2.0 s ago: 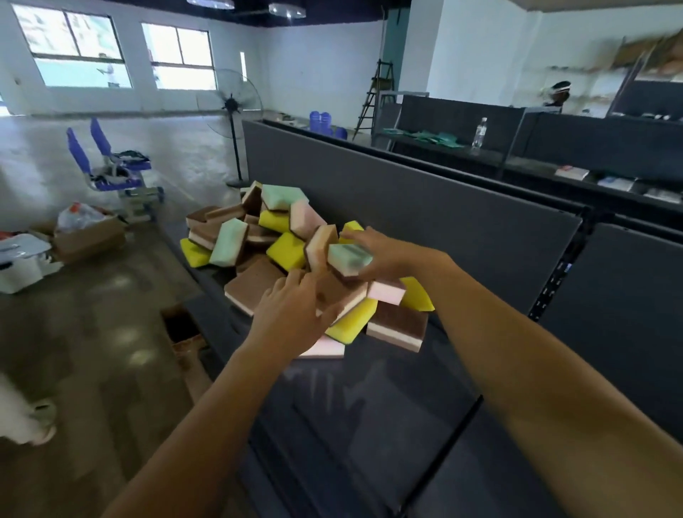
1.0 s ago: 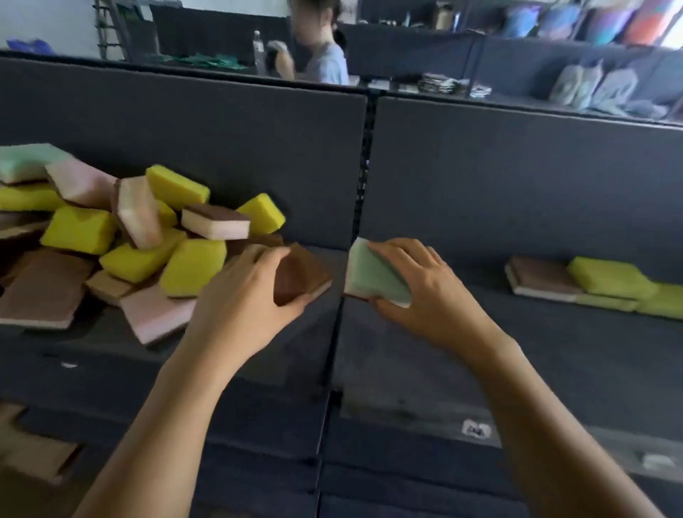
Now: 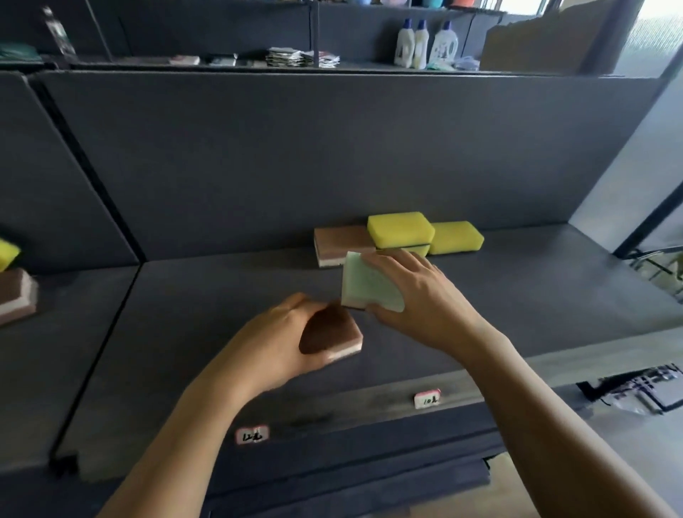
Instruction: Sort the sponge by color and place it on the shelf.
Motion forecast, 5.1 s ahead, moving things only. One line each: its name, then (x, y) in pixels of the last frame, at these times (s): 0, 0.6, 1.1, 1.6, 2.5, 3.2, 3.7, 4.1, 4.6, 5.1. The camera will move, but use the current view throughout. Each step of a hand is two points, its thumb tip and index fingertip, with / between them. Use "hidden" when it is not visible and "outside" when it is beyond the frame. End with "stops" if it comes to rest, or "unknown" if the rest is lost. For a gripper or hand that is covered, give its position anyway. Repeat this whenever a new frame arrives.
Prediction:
mint green sponge: (369, 284) (323, 265) (299, 254) (285, 258) (287, 259) (299, 247) (285, 247) stops
light brown speckled sponge: (331, 333) (316, 337) (316, 337) (316, 337) (316, 337) (316, 337) (316, 337) (319, 334) (316, 326) (306, 318)
left hand: (342, 350)/(338, 297) (313, 284)/(299, 230) (297, 276)/(292, 216) (285, 274)/(280, 231) (286, 275)/(287, 236) (290, 260)/(299, 233) (302, 266)/(294, 232) (329, 365)/(292, 279) (304, 355)/(303, 289) (293, 346)/(291, 278)
right hand: (369, 309)/(366, 254) (324, 296)/(318, 234) (317, 279)/(310, 225) (340, 252)/(327, 223) (329, 250)/(319, 240) (330, 250)/(321, 236) (330, 265)/(321, 232) (337, 330)/(333, 288) (327, 350)/(314, 290) (314, 341)/(302, 292)

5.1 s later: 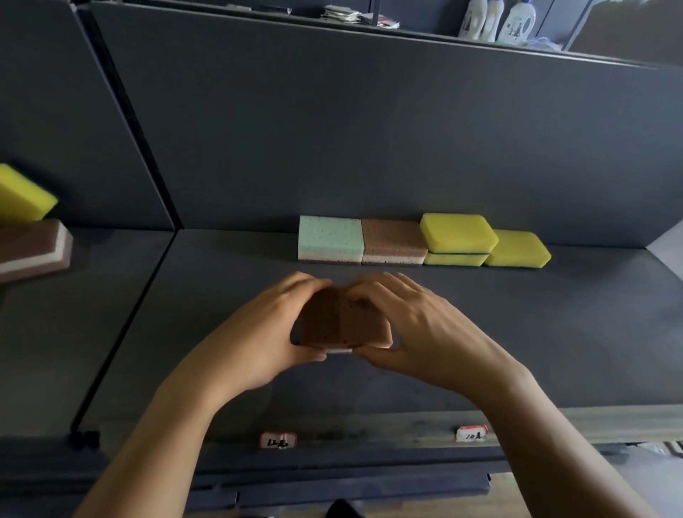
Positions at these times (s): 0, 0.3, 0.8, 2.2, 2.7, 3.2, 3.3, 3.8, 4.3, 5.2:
light brown speckled sponge: (344, 318) (342, 309) (350, 282) (387, 223) (397, 223) (406, 222) (407, 223) (418, 222) (418, 222) (424, 219)
left hand: (332, 353)/(338, 277) (331, 343)/(338, 267) (317, 317)/(310, 238) (373, 238)/(388, 197) (383, 235)/(394, 198) (393, 240)/(407, 197) (399, 244)/(411, 201) (406, 237)/(421, 206) (384, 248)/(416, 207) (400, 241)/(415, 207)
right hand: (355, 353)/(349, 295) (347, 344)/(343, 282) (360, 309)/(354, 258) (419, 249)/(426, 202) (442, 248)/(439, 216) (441, 246)/(439, 214) (442, 246)/(439, 214) (442, 246)/(441, 218) (450, 255)/(440, 215) (442, 247)/(440, 217)

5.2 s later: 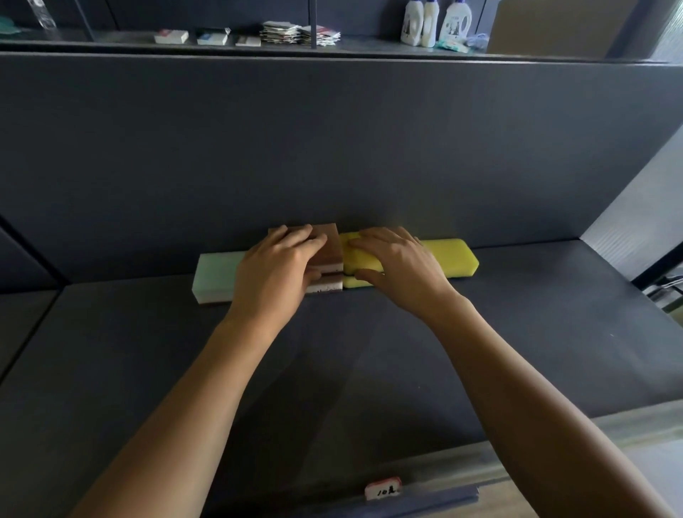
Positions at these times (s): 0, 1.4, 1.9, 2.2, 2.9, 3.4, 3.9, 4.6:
yellow sponge: hidden outside outside outside outside outside outside (18, 414)
pink sponge with dark brown pad: hidden outside outside outside outside outside outside (138, 342)
left hand: (309, 270)/(320, 232) outside outside outside outside outside outside outside
right hand: (356, 270)/(352, 238) (19, 370)/(0, 321) outside outside outside outside outside (55, 405)/(87, 325)

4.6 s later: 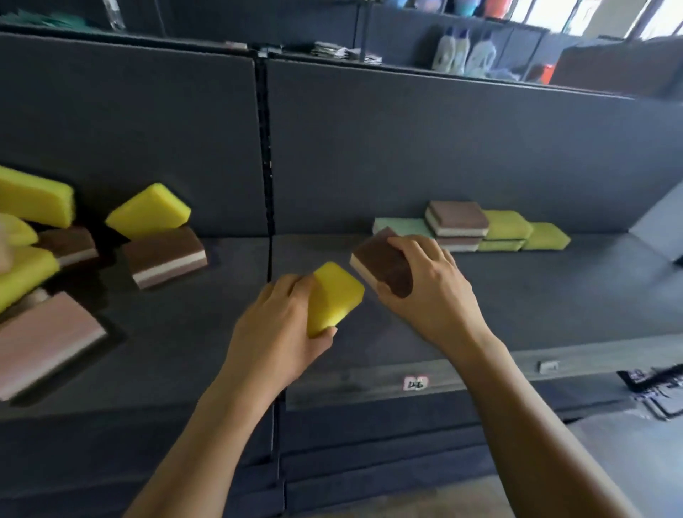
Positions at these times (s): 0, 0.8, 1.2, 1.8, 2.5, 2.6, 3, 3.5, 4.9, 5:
yellow sponge: (332, 297) (452, 305) (441, 316) stops
pink sponge with dark brown pad: (381, 264) (480, 260) (464, 282) (438, 277) (434, 259) (427, 257) (430, 244) (422, 232) (420, 216) (420, 216)
left hand: (336, 323)/(317, 276) (482, 324)/(463, 276) (478, 308)/(457, 244) (441, 299)/(435, 245) (432, 282)/(433, 229) (426, 278)/(426, 224) (433, 269)/(436, 221) (417, 255)/(425, 216) (417, 237)/(425, 203) (419, 238)/(425, 204)
right hand: (380, 284)/(392, 238) (494, 281)/(494, 238) (490, 307)/(475, 262) (464, 282)/(451, 250) (451, 264)/(450, 222) (450, 281)/(449, 221) (451, 260)/(448, 213) (448, 253)/(451, 201) (453, 237)/(446, 206) (453, 237)/(447, 205)

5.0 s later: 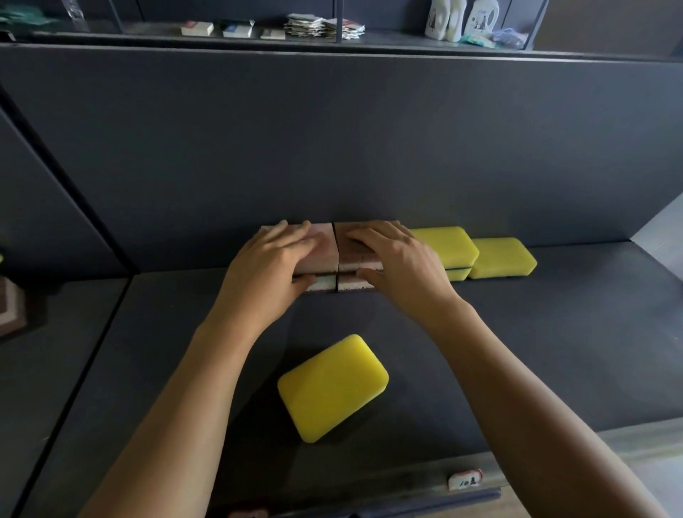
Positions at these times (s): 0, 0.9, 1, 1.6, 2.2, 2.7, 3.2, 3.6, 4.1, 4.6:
yellow sponge: (333, 388) (333, 388) (333, 388) (374, 368) (400, 351) (431, 320) (483, 268) (499, 260) (490, 246) (474, 246)
pink sponge with dark brown pad: (311, 248) (293, 249) stops
left hand: (309, 278)/(316, 232) (339, 323)/(327, 276) (360, 364)/(333, 312) (385, 417)/(376, 326) (409, 403)/(393, 320) (454, 361)/(435, 282) (489, 287)/(482, 230) (463, 271)/(459, 245) (455, 257)/(457, 243) (442, 259)/(451, 246)
right hand: (362, 272)/(350, 231) (366, 299)/(357, 258) (370, 318)/(362, 277) (398, 423)/(380, 330) (421, 405)/(413, 320) (458, 361)/(449, 297) (530, 294)/(516, 245) (550, 286)/(534, 236) (528, 265)/(520, 223) (512, 266)/(502, 231)

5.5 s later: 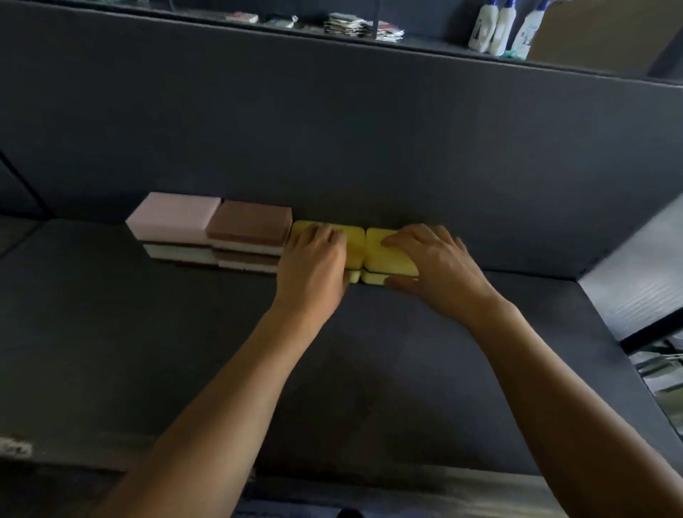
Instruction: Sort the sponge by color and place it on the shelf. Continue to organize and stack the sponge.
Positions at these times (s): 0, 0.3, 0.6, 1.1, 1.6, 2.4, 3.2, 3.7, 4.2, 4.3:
yellow sponge: (391, 251) (418, 251) stops
pink sponge: hidden hidden outside outside outside outside outside outside (151, 343) (154, 339)
dark brown and white layered sponge: outside outside outside outside outside outside outside (103, 284) (269, 322) (270, 323)
left hand: (339, 277)/(334, 250) (261, 264)/(246, 257) (19, 324)/outside outside outside outside outside outside (140, 373)/(167, 312) (144, 372)/(170, 312)
right hand: (387, 279)/(383, 235) (299, 260)/(293, 234) (50, 317)/(41, 286) outside outside outside outside outside/(28, 263) (217, 365)/(242, 303) (225, 369)/(244, 305)

